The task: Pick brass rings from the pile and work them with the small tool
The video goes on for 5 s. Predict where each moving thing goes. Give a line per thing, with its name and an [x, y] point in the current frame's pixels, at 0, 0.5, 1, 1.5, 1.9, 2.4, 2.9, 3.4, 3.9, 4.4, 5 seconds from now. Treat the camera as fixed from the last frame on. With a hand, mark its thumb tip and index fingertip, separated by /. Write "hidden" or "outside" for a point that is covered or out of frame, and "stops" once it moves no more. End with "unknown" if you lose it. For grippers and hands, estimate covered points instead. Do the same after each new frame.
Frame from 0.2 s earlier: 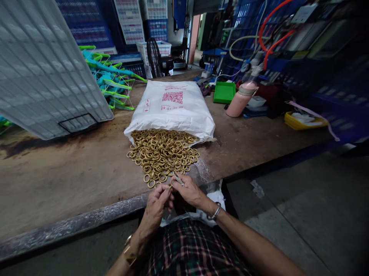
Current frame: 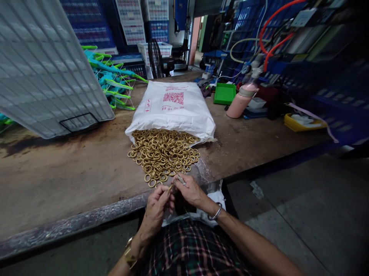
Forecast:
small white-handled blade tool: [181, 181] [174, 189] [170, 181] [165, 178] [165, 183] [168, 178] [172, 179] [173, 182] [170, 189] stops
brass ring: [171, 187] [169, 189] [165, 197] [154, 203] [153, 203] hidden hidden hidden hidden hidden hidden
left hand: [170, 189]/[172, 194] [169, 188]/[170, 195] [166, 193]/[171, 200] [155, 189]/[156, 197] [156, 188]/[156, 189] [158, 185]/[157, 184] [162, 182]/[163, 184] [164, 187]/[166, 194] [163, 186]/[164, 191] [164, 186]/[164, 190] [164, 189]/[163, 197]
right hand: [175, 181]/[173, 186] [179, 194]/[173, 194] [172, 182]/[166, 177] [168, 180]/[164, 176] [165, 183]/[163, 179] [169, 179]/[166, 180] [164, 180]/[169, 187] [164, 184]/[164, 189] [171, 190]/[167, 191] [173, 192]/[167, 190] [174, 192]/[168, 187]

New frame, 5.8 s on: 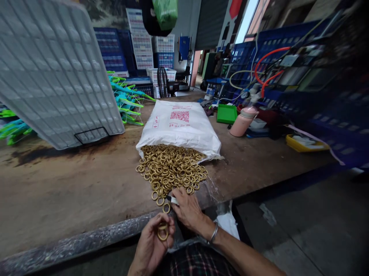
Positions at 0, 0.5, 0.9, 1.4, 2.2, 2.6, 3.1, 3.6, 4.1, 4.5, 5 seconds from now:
small white-handled blade tool: [173, 200] [185, 198] [189, 200] [193, 199] [183, 213] [174, 208] [168, 210] [187, 193] [188, 194] [189, 196] [182, 207]
brass ring: [166, 208] [177, 207] [181, 209] [183, 208] [179, 212] hidden hidden hidden hidden hidden hidden
handful of brass rings: [163, 232] hidden hidden hidden hidden hidden [156, 249] hidden hidden hidden hidden
left hand: [164, 217]/[167, 218] [173, 213]/[172, 207] [181, 212]/[180, 214] [182, 209]/[183, 217] [179, 213]/[177, 222] [175, 234]/[176, 247] [159, 226]/[159, 239] [178, 208]/[179, 205] [180, 202]/[180, 208] [180, 202]/[182, 209] [177, 202]/[178, 208]
right hand: [174, 204]/[171, 198] [179, 201]/[178, 202] [180, 203]/[182, 208] [186, 199]/[185, 206] [189, 218]/[183, 217] [176, 211]/[174, 207] [171, 211]/[167, 205] [176, 195]/[178, 199] [179, 195]/[181, 203] [180, 196]/[183, 204] [186, 209]/[181, 209]

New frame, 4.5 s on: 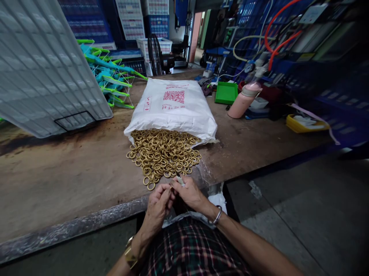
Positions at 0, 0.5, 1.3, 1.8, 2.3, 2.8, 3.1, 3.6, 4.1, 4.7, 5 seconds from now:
small white-handled blade tool: [180, 181] [173, 191] [175, 182] [167, 181] [178, 179] [175, 179] [175, 179] [171, 189] [175, 180] [173, 169] [178, 168]
brass ring: hidden hidden hidden hidden [166, 182] [166, 185] [166, 187] [165, 187] [171, 196] hidden hidden
left hand: [170, 187]/[173, 193] [167, 187]/[169, 193] [168, 195]/[170, 204] [156, 191]/[160, 194] [162, 182]/[163, 179] [165, 185]/[167, 193] [164, 187]/[166, 193] [163, 186]/[163, 192] [169, 194]/[168, 203] [159, 189]/[163, 192] [160, 186]/[162, 191]
right hand: [171, 181]/[174, 189] [178, 192]/[172, 193] [179, 184]/[174, 182] [173, 181]/[168, 179] [169, 181]/[171, 186] [167, 181]/[171, 186] [168, 179]/[169, 186] [176, 192]/[171, 193] [180, 185]/[174, 183] [178, 172]/[175, 169] [178, 169]/[175, 169]

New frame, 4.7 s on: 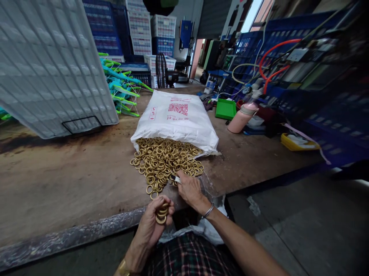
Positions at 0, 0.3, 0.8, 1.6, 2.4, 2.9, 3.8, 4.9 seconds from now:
small white-handled blade tool: [176, 179] [182, 178] [183, 180] [185, 182] [183, 189] [186, 191] [181, 195] [180, 190]
brass ring: hidden [176, 184] [177, 187] [179, 194] [175, 193] [176, 193] [183, 204] [181, 202]
handful of brass rings: [161, 215] [162, 213] [167, 204] hidden hidden hidden hidden hidden
left hand: [165, 199]/[168, 202] [165, 196]/[166, 201] [171, 188]/[170, 185] [178, 195]/[177, 194] [177, 195]/[177, 203] [175, 195]/[175, 201] [181, 204]/[179, 214] [180, 205]/[180, 214]

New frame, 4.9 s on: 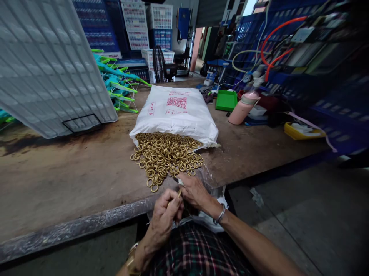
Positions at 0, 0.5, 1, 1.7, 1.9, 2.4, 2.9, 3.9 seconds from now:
small white-handled blade tool: [179, 182] [174, 191] [174, 192] [175, 161] [176, 161] [181, 173] [178, 179] [172, 189]
brass ring: [179, 192] [169, 191] [170, 193] hidden hidden hidden hidden hidden
brass ring: hidden hidden hidden hidden hidden [173, 184] [169, 185] [167, 189]
handful of brass rings: hidden hidden hidden [163, 208] [162, 206] [160, 195] hidden hidden
left hand: [177, 195]/[178, 204] [170, 189]/[170, 198] [170, 191]/[169, 201] [166, 191]/[169, 191] [166, 190]/[167, 193] [170, 188]/[171, 182] [170, 185]/[170, 189] [168, 186]/[168, 194]
right hand: [183, 185]/[178, 184] [180, 193]/[174, 194] [180, 193]/[174, 193] [180, 163]/[176, 160] [180, 162]/[178, 161] [174, 180]/[173, 179] [171, 181]/[174, 187] [178, 191]/[173, 187]

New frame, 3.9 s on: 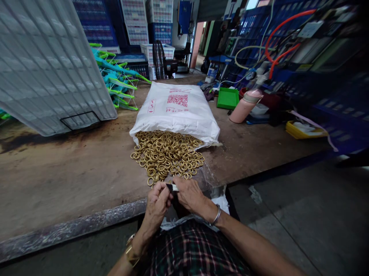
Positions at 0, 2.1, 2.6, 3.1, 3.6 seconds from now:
small white-handled blade tool: [174, 188] [179, 174] [179, 175] [179, 183] [176, 186]
right hand: [179, 190]/[174, 186] [172, 175]/[176, 182] [173, 176]/[177, 184] [179, 185]/[176, 189] [181, 189]/[175, 189]

